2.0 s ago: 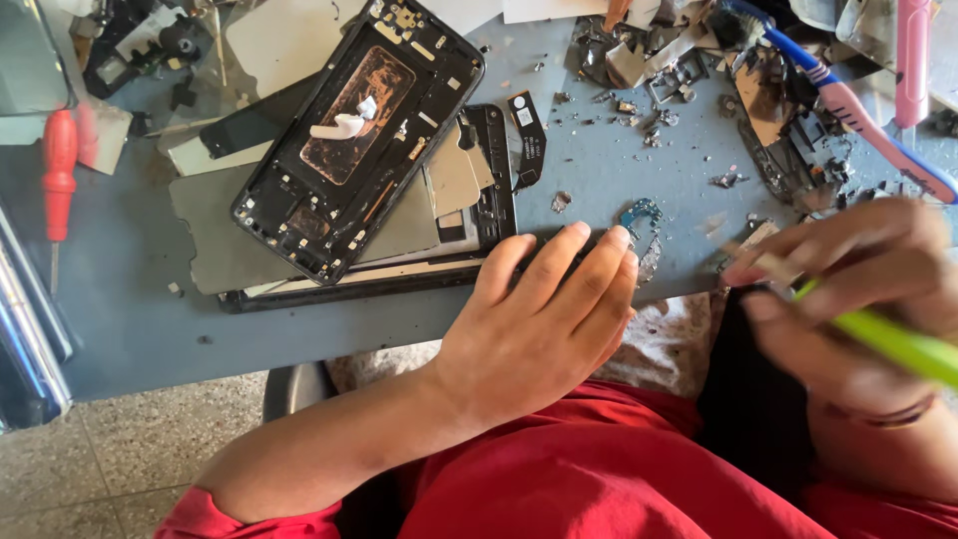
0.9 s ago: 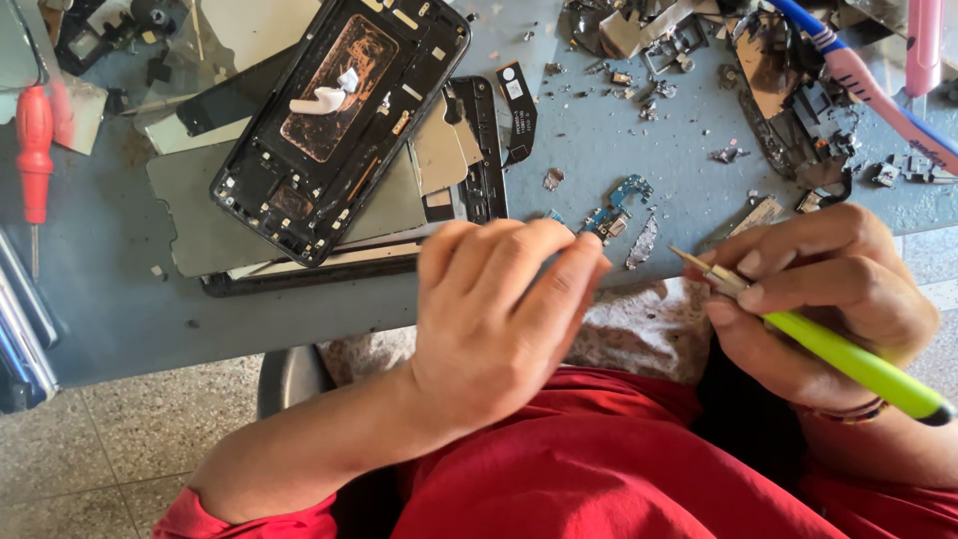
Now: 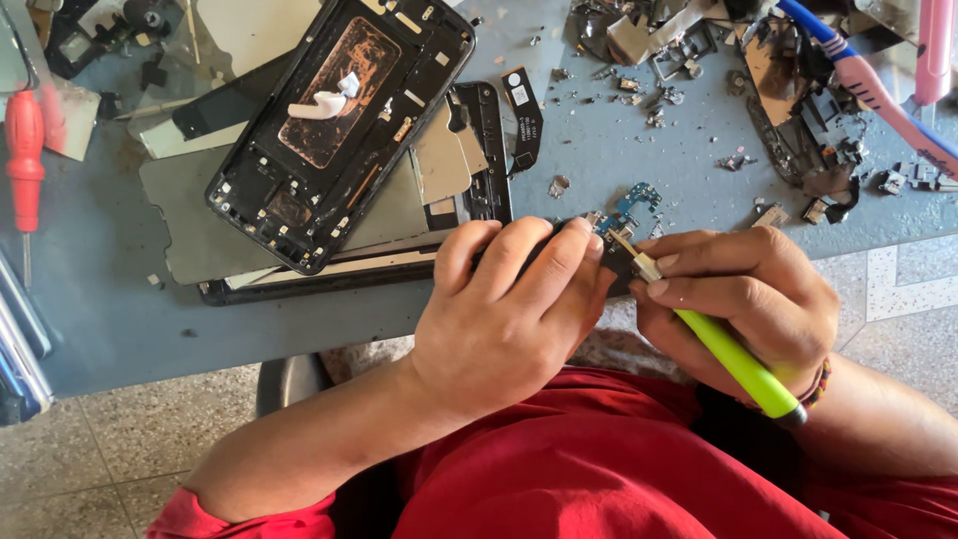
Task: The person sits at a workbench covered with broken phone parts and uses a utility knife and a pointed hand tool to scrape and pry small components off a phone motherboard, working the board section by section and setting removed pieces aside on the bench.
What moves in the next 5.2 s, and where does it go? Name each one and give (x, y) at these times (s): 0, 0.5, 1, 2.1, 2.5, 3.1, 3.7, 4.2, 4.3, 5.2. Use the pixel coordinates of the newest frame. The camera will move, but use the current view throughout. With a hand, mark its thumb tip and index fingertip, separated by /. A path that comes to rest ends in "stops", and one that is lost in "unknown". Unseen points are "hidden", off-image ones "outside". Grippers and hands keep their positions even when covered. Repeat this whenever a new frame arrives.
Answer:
green-handled pointed tool: (714, 335) (628, 316) (617, 307) (628, 311) (631, 320) (643, 322) (669, 354) (669, 356) (668, 358) (678, 355)
small blue circuit board: (615, 222) (545, 222) (532, 220) (543, 228) (543, 239) (547, 236) (563, 260) (564, 262) stops
left hand: (593, 281)/(587, 246) (530, 278)/(525, 239) (515, 273)/(515, 235) (527, 286)/(530, 248) (531, 293)/(533, 257) (545, 295)/(536, 252) (574, 347)/(548, 281) (570, 350)/(549, 285) (570, 353)/(548, 288) (580, 349)/(550, 285)
right hand: (638, 289)/(661, 283) (565, 280)/(578, 267) (559, 268)/(570, 263) (567, 269)/(582, 264) (568, 278)/(587, 277) (577, 279)/(596, 277) (591, 304)/(616, 310) (593, 305)/(619, 314) (591, 308)/(618, 314) (599, 307)/(630, 312)

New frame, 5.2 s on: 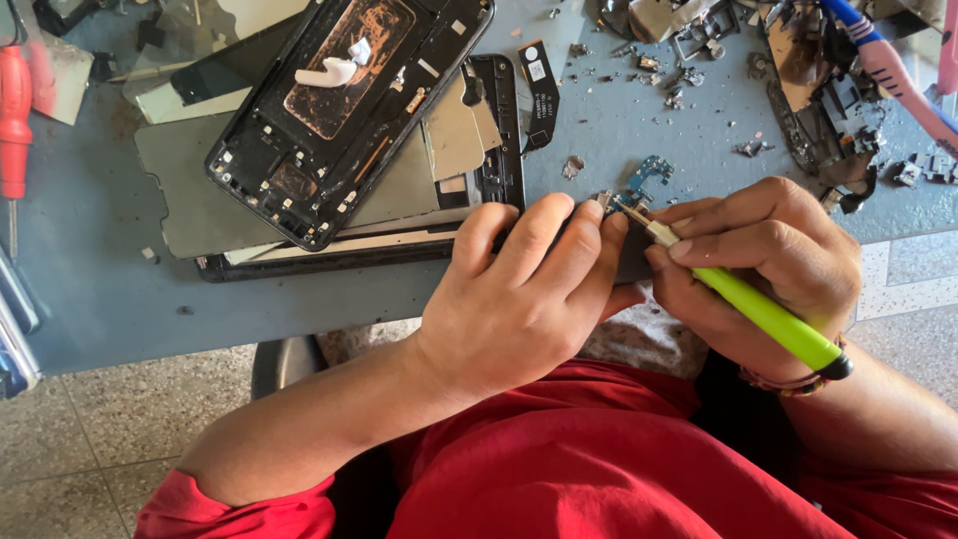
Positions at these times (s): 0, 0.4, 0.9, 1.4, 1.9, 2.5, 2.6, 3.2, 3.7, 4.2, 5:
green-handled pointed tool: (741, 293) (741, 305) (729, 313) (729, 314) (720, 318) (725, 329) (727, 327) (719, 328) (739, 321) (751, 323) (775, 330)
small blue circuit board: (624, 198) (621, 210) (609, 216) (610, 217) (609, 224) (608, 239) (610, 237) (603, 239) (622, 228) (635, 230) (659, 223)
left hand: (628, 291)/(601, 223) (628, 308)/(592, 238) (623, 313)/(577, 249) (620, 314)/(578, 252) (618, 315)/(579, 251) (616, 326)/(579, 262) (617, 326)/(578, 262) (612, 329)/(574, 266) (628, 317)/(585, 256) (637, 321)/(593, 259) (657, 315)/(622, 254)
right hand: (651, 248)/(691, 248) (651, 255)/(687, 259) (636, 272)/(674, 268) (637, 271)/(674, 271) (634, 274)/(668, 277) (637, 284)/(672, 288) (638, 282)/(673, 286) (635, 280)/(672, 287) (645, 277)/(685, 281) (657, 278)/(698, 282) (683, 279)/(720, 278)

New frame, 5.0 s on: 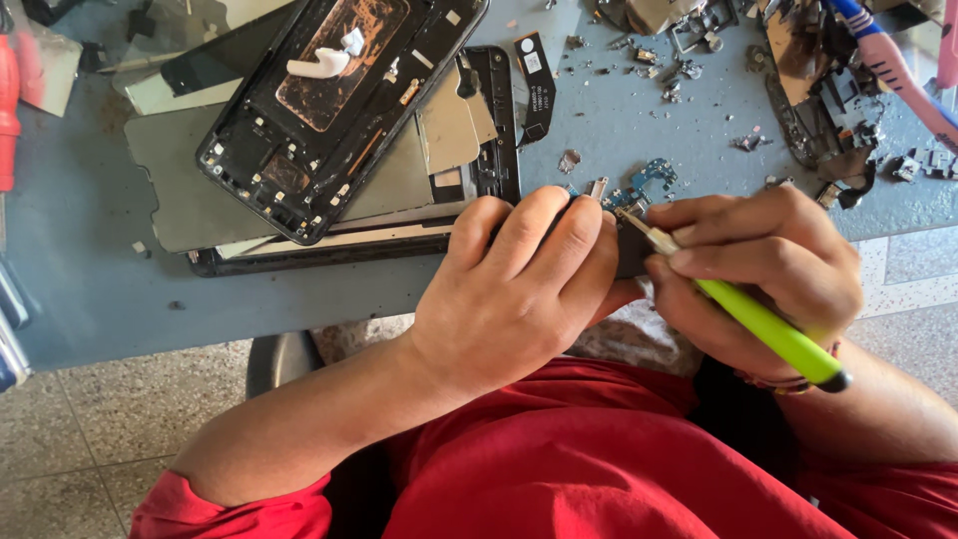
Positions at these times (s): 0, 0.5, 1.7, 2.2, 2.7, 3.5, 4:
green-handled pointed tool: (738, 304) (911, 299) (743, 308) (755, 275) (921, 264) (769, 98) (766, 82)
small blue circuit board: (621, 195) (668, 219) (661, 255) (655, 231) (672, 215) stops
left hand: (627, 293)/(593, 231) (667, 292)/(631, 238) (614, 319)/(590, 265) (603, 321)/(581, 269) (606, 320)/(595, 272) (636, 382)/(649, 335) (593, 333)/(597, 292)
right hand: (652, 257)/(685, 253) (839, 266)/(886, 246) (652, 353)/(672, 288) (673, 292)/(680, 237) (867, 280)/(878, 273) (825, 149)/(878, 114) (854, 98)/(914, 48)

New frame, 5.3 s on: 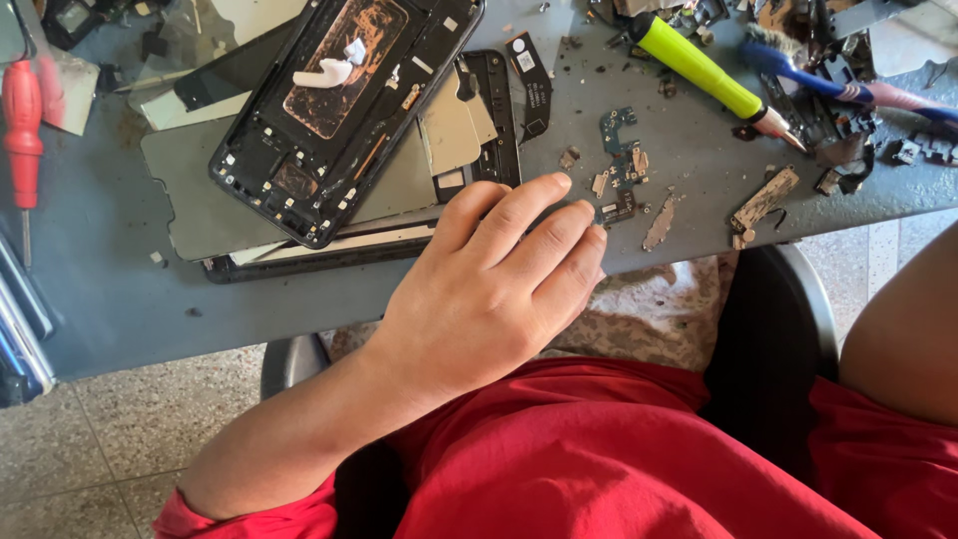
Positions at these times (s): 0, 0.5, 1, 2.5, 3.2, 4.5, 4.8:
pink utility knife: hidden (868, 159) (674, 310) (675, 294) (665, 320) (665, 355) (691, 354)
small blue circuit board: (623, 166) (623, 166) (611, 122) (610, 123) (607, 144) (601, 173) (611, 168)
left hand: (587, 265)/(592, 235) (549, 263)/(563, 222) (565, 224)/(576, 191) (570, 219)/(577, 190) (565, 238)/(565, 216) (558, 269)/(552, 253) (567, 271)/(576, 241)
right hand: (754, 148)/(793, 110) (744, 235)/(788, 213) (619, 279)/(632, 271) (617, 254)/(629, 253) (606, 284)/(617, 282) (609, 302)/(618, 312) (638, 297)/(651, 306)

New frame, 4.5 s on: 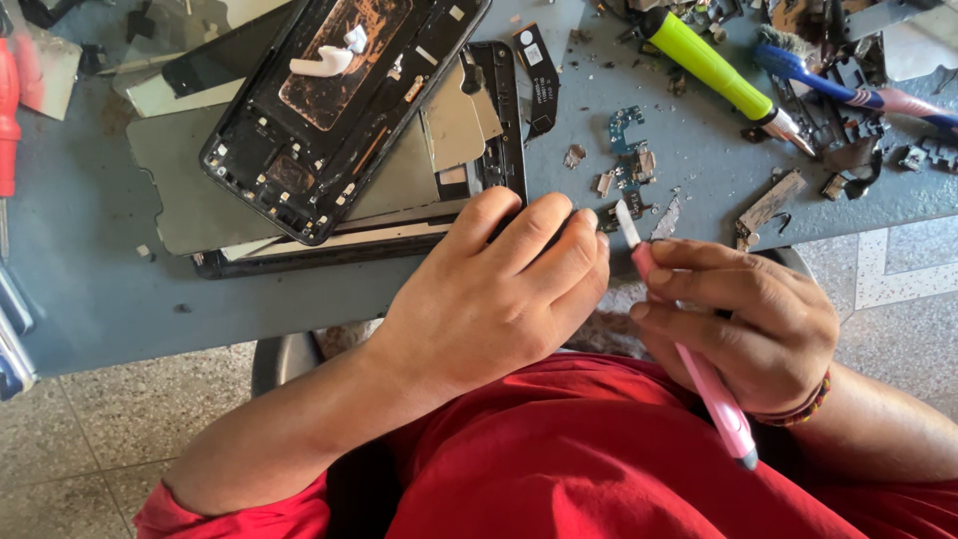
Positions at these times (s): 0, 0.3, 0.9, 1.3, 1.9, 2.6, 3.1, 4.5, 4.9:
pink utility knife: (692, 352) (717, 351) (792, 315) (785, 321) (713, 335) (720, 351) (718, 349) (723, 358) (713, 359)
small blue circuit board: (629, 166) (643, 160) (667, 139) (659, 148) (661, 147) (664, 156) (659, 155) (665, 158) (663, 162)
left hand: (585, 264)/(578, 247) (594, 266)/(604, 236) (606, 233)/(609, 214) (602, 241)/(605, 219) (612, 233)/(617, 211) (608, 247)/(612, 225) (615, 248)/(615, 219) (619, 251)/(629, 218) (620, 254)/(626, 225)
right hand: (634, 298)/(646, 308) (663, 293)/(679, 302) (697, 267)/(734, 270) (691, 272)/(729, 270) (652, 272)/(677, 287) (655, 284)/(681, 301) (651, 287)/(678, 301) (657, 287)/(684, 308) (659, 289)/(684, 312)

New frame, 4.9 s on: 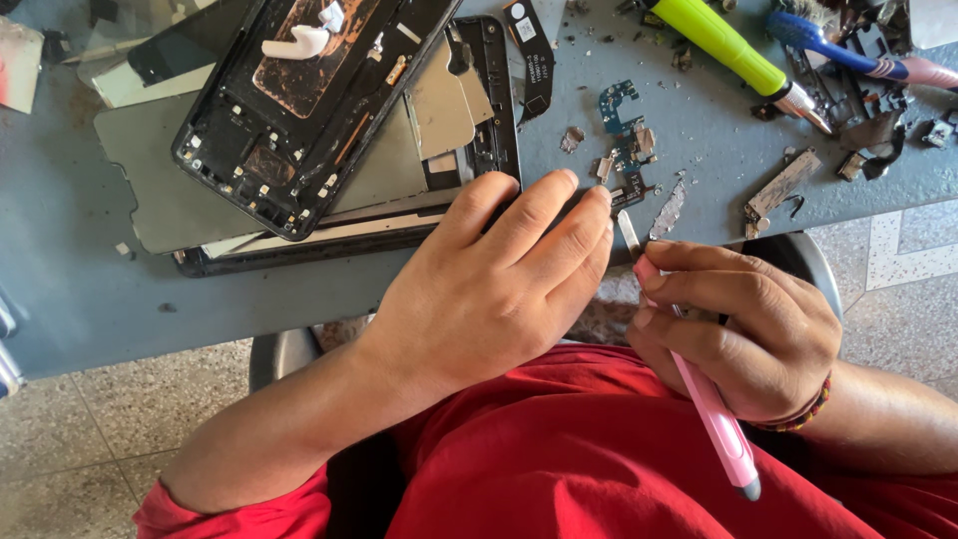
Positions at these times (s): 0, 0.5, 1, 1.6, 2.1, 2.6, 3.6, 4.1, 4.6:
pink utility knife: (693, 371) (697, 373) (695, 391) (772, 393) (823, 340) (802, 424) (678, 357) (677, 358) (685, 372)
small blue circuit board: (626, 145) (628, 147) (628, 166) (627, 156) (650, 138) (649, 174) (601, 195) (598, 197) (607, 204)
left hand: (585, 253)/(591, 219) (584, 254)/(594, 217) (584, 274)/(590, 241) (577, 275)/(581, 241) (601, 254)/(602, 221) (596, 292)/(601, 257) (543, 318)/(548, 283) (551, 323)/(539, 290) (560, 331)/(551, 301)
right hand: (634, 289)/(660, 318) (631, 291)/(658, 318) (635, 305)/(658, 332) (663, 315)/(695, 320) (698, 287)/(742, 284) (683, 346)/(712, 358) (628, 296)/(606, 276) (625, 294)/(608, 275) (635, 303)/(611, 285)

